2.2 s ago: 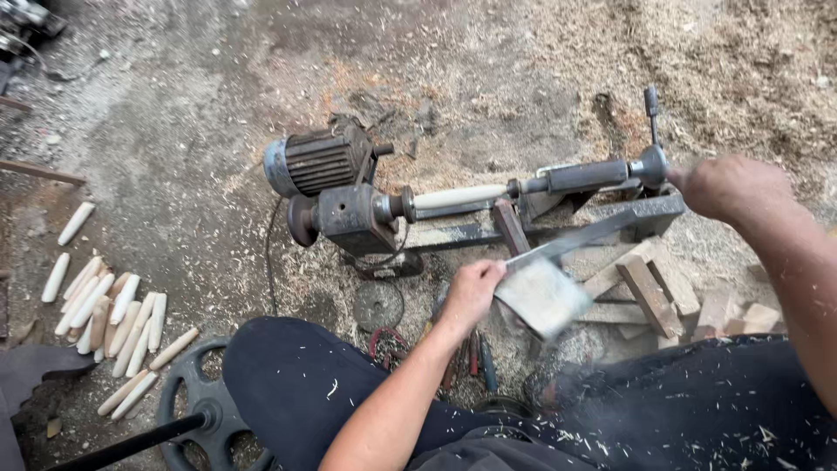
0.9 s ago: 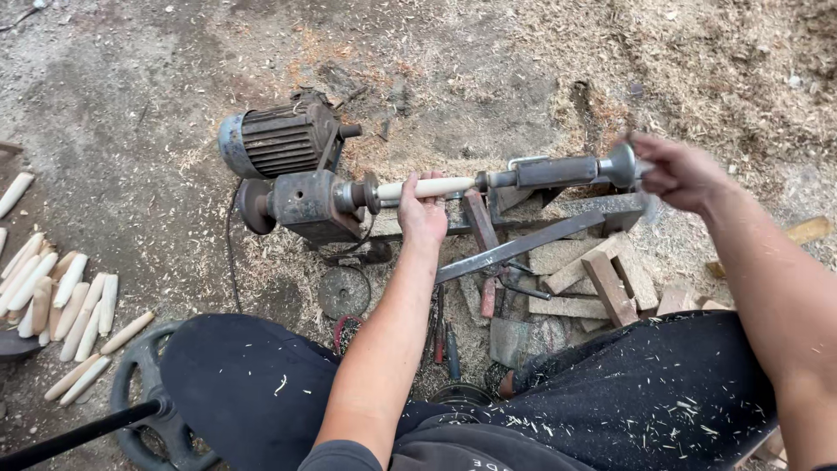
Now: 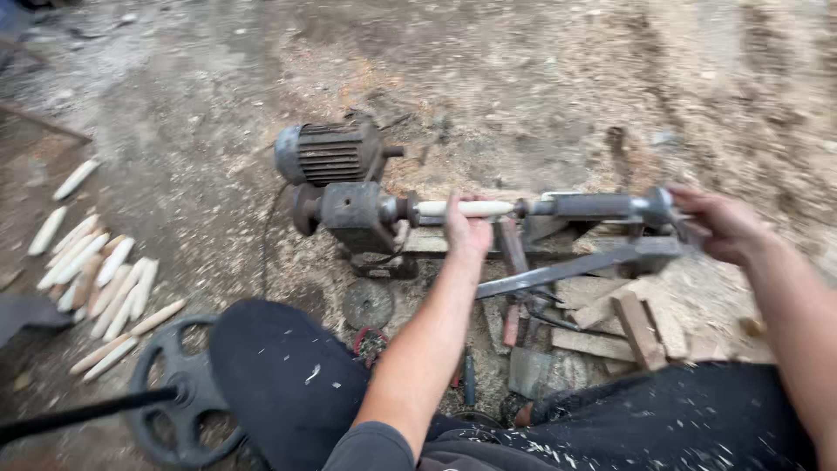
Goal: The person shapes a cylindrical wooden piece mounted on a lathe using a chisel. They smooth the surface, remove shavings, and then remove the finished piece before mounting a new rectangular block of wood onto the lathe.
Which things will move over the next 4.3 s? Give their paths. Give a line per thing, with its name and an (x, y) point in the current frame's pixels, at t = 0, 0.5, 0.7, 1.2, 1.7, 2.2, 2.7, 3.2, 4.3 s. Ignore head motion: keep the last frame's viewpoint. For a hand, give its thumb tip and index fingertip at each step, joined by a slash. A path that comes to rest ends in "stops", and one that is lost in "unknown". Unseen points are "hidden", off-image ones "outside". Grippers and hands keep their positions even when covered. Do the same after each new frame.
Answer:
turned pale wooden cylinder: (466, 208) (471, 210) (471, 209) (469, 213) (464, 212) (474, 215) (409, 225) (164, 280) (164, 280)
rectangular wooden block: (638, 330) (638, 330) (638, 330) (638, 330) (638, 330) (638, 330) (638, 330) (633, 326) (477, 210)
left hand: (458, 192)/(468, 198) (458, 191)/(466, 202) (462, 191)/(470, 204) (467, 190)/(474, 201) (465, 192)/(472, 201) (469, 191)/(479, 202) (384, 212)/(411, 203) (340, 214)/(375, 207) (462, 208)/(474, 196)
right hand: (689, 209)/(674, 194) (678, 218)/(667, 220) (681, 216)/(660, 205) (681, 220)/(665, 223) (672, 209)/(653, 212) (669, 232)/(656, 238) (684, 249)/(674, 256) (637, 298)/(622, 277) (679, 215)/(671, 232)

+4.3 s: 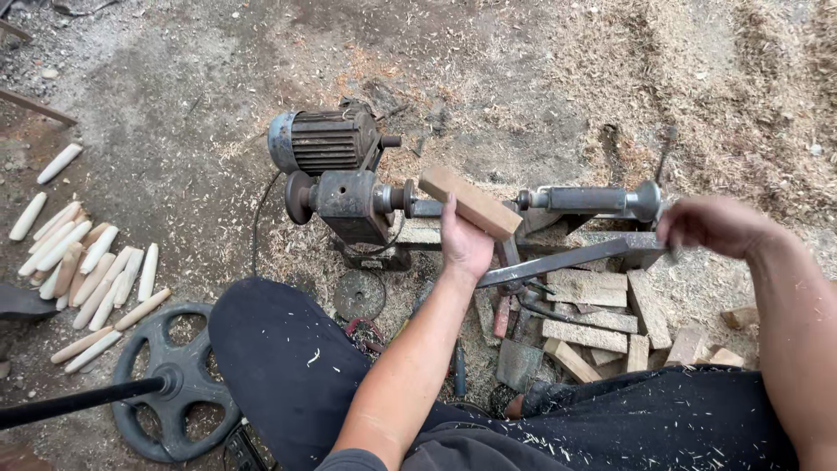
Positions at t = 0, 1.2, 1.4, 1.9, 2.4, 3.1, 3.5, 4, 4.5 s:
left hand: (457, 201)/(469, 190) (461, 204)/(444, 206) (461, 205)/(445, 206) (456, 205)/(448, 204) (454, 205)/(445, 204) (452, 204)/(447, 204) stops
right hand: (667, 211)/(658, 228) (664, 182)/(637, 181) (663, 182)/(637, 182) (658, 192)/(636, 200) (686, 171)/(655, 193) (671, 187)/(656, 197) (678, 189)/(662, 194) (693, 178)/(661, 175) (702, 167)/(658, 179)

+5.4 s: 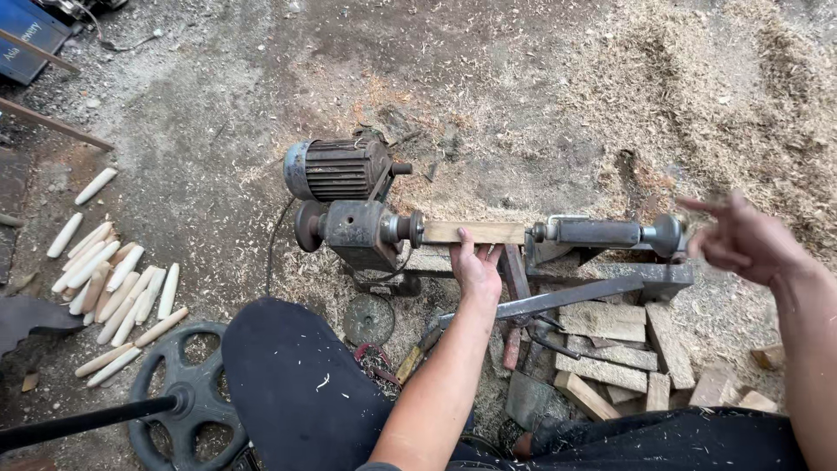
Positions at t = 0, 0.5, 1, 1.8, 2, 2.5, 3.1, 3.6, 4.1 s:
left hand: (460, 228)/(457, 223) (461, 228)/(458, 225) (460, 230)/(458, 224) (475, 227)/(478, 226) (478, 224)/(475, 221) stops
right hand: (721, 190)/(681, 206) (706, 203)/(675, 225) (702, 209)/(677, 210) (681, 240)/(655, 256) (690, 232)/(670, 264) (686, 247)/(666, 252) (673, 250)/(660, 254) (674, 247)/(650, 239) (678, 236)/(656, 235)

